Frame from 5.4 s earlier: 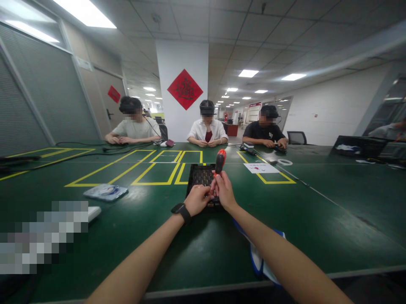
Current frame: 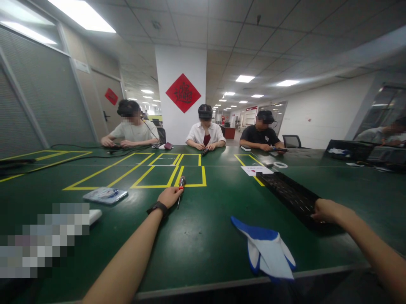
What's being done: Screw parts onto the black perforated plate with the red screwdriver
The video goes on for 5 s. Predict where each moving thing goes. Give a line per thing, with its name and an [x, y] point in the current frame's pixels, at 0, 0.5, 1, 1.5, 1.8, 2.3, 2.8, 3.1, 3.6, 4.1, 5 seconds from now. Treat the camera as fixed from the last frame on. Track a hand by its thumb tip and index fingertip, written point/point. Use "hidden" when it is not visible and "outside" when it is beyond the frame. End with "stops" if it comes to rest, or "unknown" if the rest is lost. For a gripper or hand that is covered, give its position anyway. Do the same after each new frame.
small brass-colored part: hidden hidden hidden hidden hidden hidden [329, 220] [329, 220] [329, 220] [321, 220] [320, 219]
right hand: [313, 210]/[319, 211] [313, 220]/[321, 222] [311, 218]/[317, 219] [308, 216]/[316, 220] [310, 216]/[317, 221] [310, 215]/[319, 221] [308, 215]/[317, 220] [309, 213]/[312, 218] [314, 213]/[319, 219] [321, 214]/[317, 213] [307, 204]/[304, 200]

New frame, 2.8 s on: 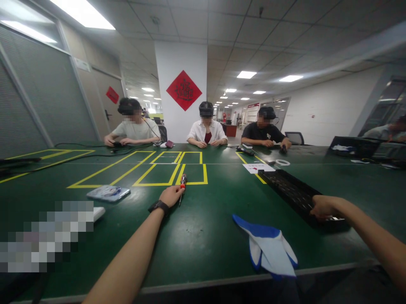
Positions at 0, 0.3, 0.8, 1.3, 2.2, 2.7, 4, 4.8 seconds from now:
small brass-colored part: [335, 219] [335, 219] [335, 219] [324, 218] [323, 218] [324, 218] [323, 218] [204, 191]
right hand: [311, 214]/[320, 218] [312, 211]/[315, 216] [316, 211]/[321, 217] [324, 213]/[320, 212] [310, 202]/[307, 198] [328, 214]/[324, 213] [328, 219]/[325, 219] [312, 191]/[315, 197]

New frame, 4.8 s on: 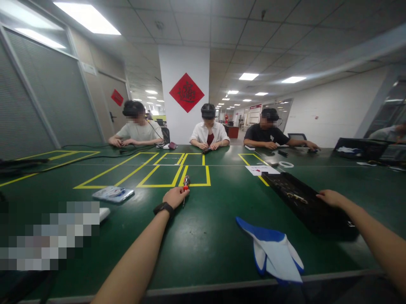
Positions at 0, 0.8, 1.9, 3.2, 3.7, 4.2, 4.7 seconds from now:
red and black screwdriver: [186, 187] [182, 183] [221, 164] [247, 180] [241, 182] [236, 188] [236, 188]
black perforated plate: [301, 200] [209, 196] [210, 198] [210, 198] [210, 198] [212, 196] [212, 193]
blue and white work gloves: [273, 250] [273, 250] [273, 250] [273, 250] [273, 250] [274, 249] [292, 245]
left hand: [189, 190]/[183, 197] [185, 187]/[183, 194] [202, 181]/[197, 181] [191, 192]/[194, 182] [193, 190]/[195, 181] stops
right hand: [318, 194]/[321, 200] [227, 189]/[226, 191] [225, 158]/[222, 163] [251, 177]/[247, 179] [238, 181]/[240, 182] [249, 213]/[254, 210] [256, 212]/[259, 208]

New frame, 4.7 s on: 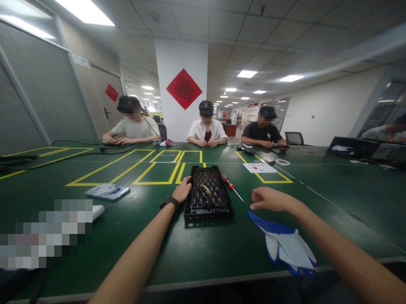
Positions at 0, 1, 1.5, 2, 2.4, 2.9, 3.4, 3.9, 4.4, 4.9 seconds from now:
small brass-colored part: [206, 188] [200, 195] [201, 207] stops
right hand: [253, 208]/[255, 205] [204, 198]/[202, 193] [207, 207]/[203, 206] stops

